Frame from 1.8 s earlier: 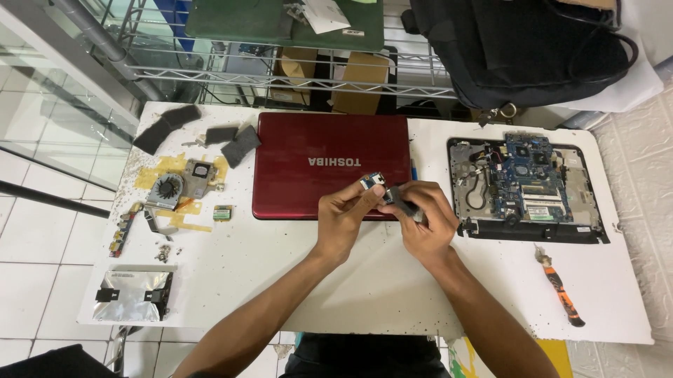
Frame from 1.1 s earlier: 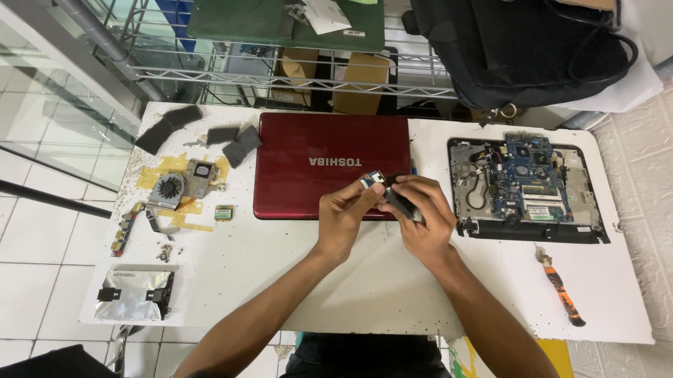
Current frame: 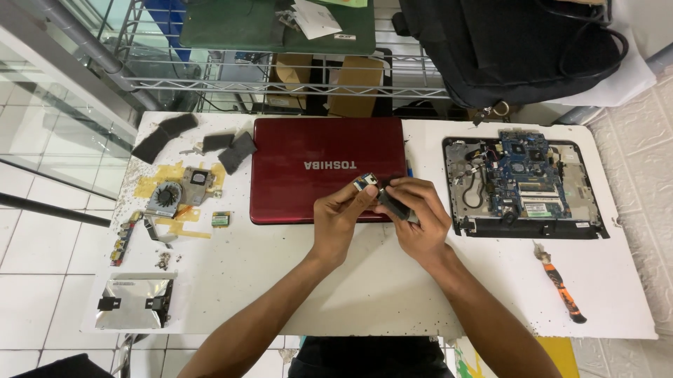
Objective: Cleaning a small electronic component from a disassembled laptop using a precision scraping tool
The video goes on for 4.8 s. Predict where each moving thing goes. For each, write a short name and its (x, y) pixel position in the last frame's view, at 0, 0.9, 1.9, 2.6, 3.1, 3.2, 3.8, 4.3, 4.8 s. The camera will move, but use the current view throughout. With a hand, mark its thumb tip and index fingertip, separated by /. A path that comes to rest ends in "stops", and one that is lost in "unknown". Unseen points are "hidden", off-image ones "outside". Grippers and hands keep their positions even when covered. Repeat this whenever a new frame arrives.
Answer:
black sandpaper piece: (394, 204) (405, 186) (392, 198) stops
right hand: (379, 197)/(388, 187) (380, 199)/(410, 179) (380, 199)/(392, 193) stops

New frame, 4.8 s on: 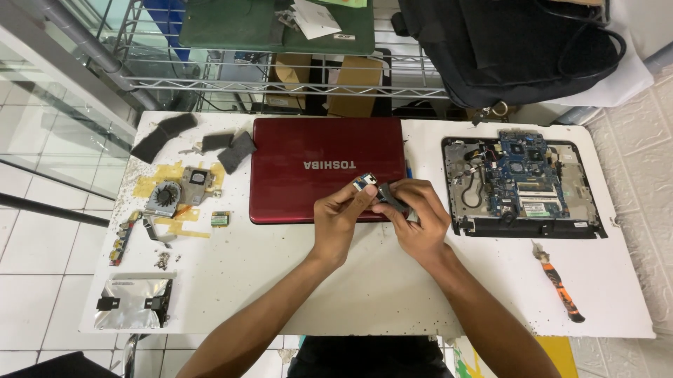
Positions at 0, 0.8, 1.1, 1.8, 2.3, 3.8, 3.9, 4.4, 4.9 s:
small circuit board with metal ports: (368, 184) (368, 183) (370, 185) (366, 184) (367, 184) (373, 202) (374, 201) (378, 205) (372, 194)
black sandpaper piece: (392, 197) (392, 198) (399, 196) (400, 195) (403, 199) stops
left hand: (373, 188)/(373, 178) (375, 189)/(376, 178) (374, 191)/(377, 181) (370, 187)/(373, 179) (370, 187)/(372, 176) (381, 207)/(361, 217) (380, 206)/(362, 215) (386, 208)/(368, 220) (375, 193)/(369, 188)
right hand: (377, 200)/(391, 192) (376, 198)/(391, 192) (376, 201)/(397, 185) (386, 193)/(398, 183) (399, 197)/(396, 196) (402, 186)/(394, 188) (410, 182)/(400, 185) (400, 191)/(393, 197) (409, 191)/(399, 195)

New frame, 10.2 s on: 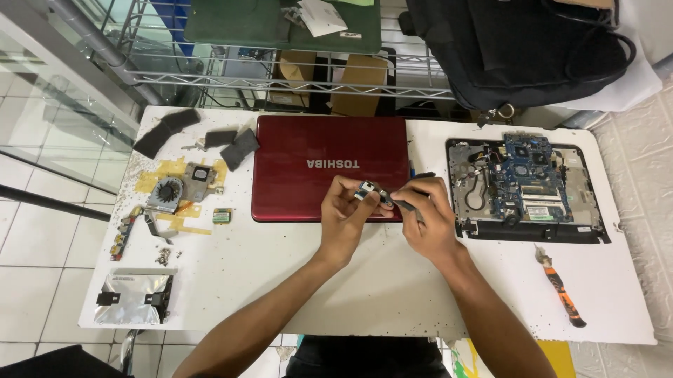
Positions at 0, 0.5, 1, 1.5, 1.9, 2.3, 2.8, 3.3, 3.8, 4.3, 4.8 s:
black sandpaper piece: (409, 202) (408, 196) (408, 202) (411, 197) (411, 195) (413, 196) (410, 199) (414, 196) (409, 198) (404, 186) (405, 186)

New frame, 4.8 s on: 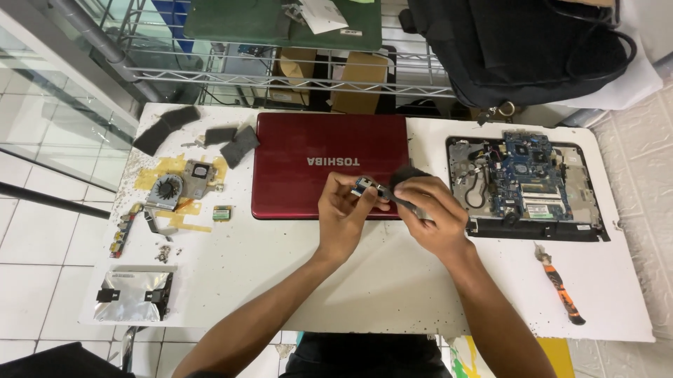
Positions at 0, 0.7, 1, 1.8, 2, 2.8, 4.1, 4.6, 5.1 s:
small circuit board with metal ports: (371, 188) (378, 194) (384, 192) (398, 202) (395, 211) (380, 251) (378, 220) (371, 213) (363, 208)
black sandpaper piece: (407, 183) (422, 176) (422, 178) (454, 189) (454, 190) (437, 189) (374, 255) stops
blue precision knife: (416, 187) (416, 187) (416, 187) (416, 187) (416, 187) (416, 187) (415, 186) (524, 158) (467, 244)
left hand: (374, 189)/(365, 183) (385, 198)/(373, 197) (389, 198)/(378, 205) (404, 210)/(390, 211) (394, 216)/(383, 208) (376, 255)/(379, 236) (369, 226)/(364, 217) (358, 218)/(350, 225) (357, 216)/(356, 215)
right hand: (404, 189)/(394, 192) (415, 183)/(399, 189) (423, 188)/(405, 191) (447, 218)/(428, 202) (448, 201)/(431, 203) (434, 201)/(417, 205) (417, 211)/(424, 205) (485, 165)/(479, 174) (402, 223)/(402, 216)

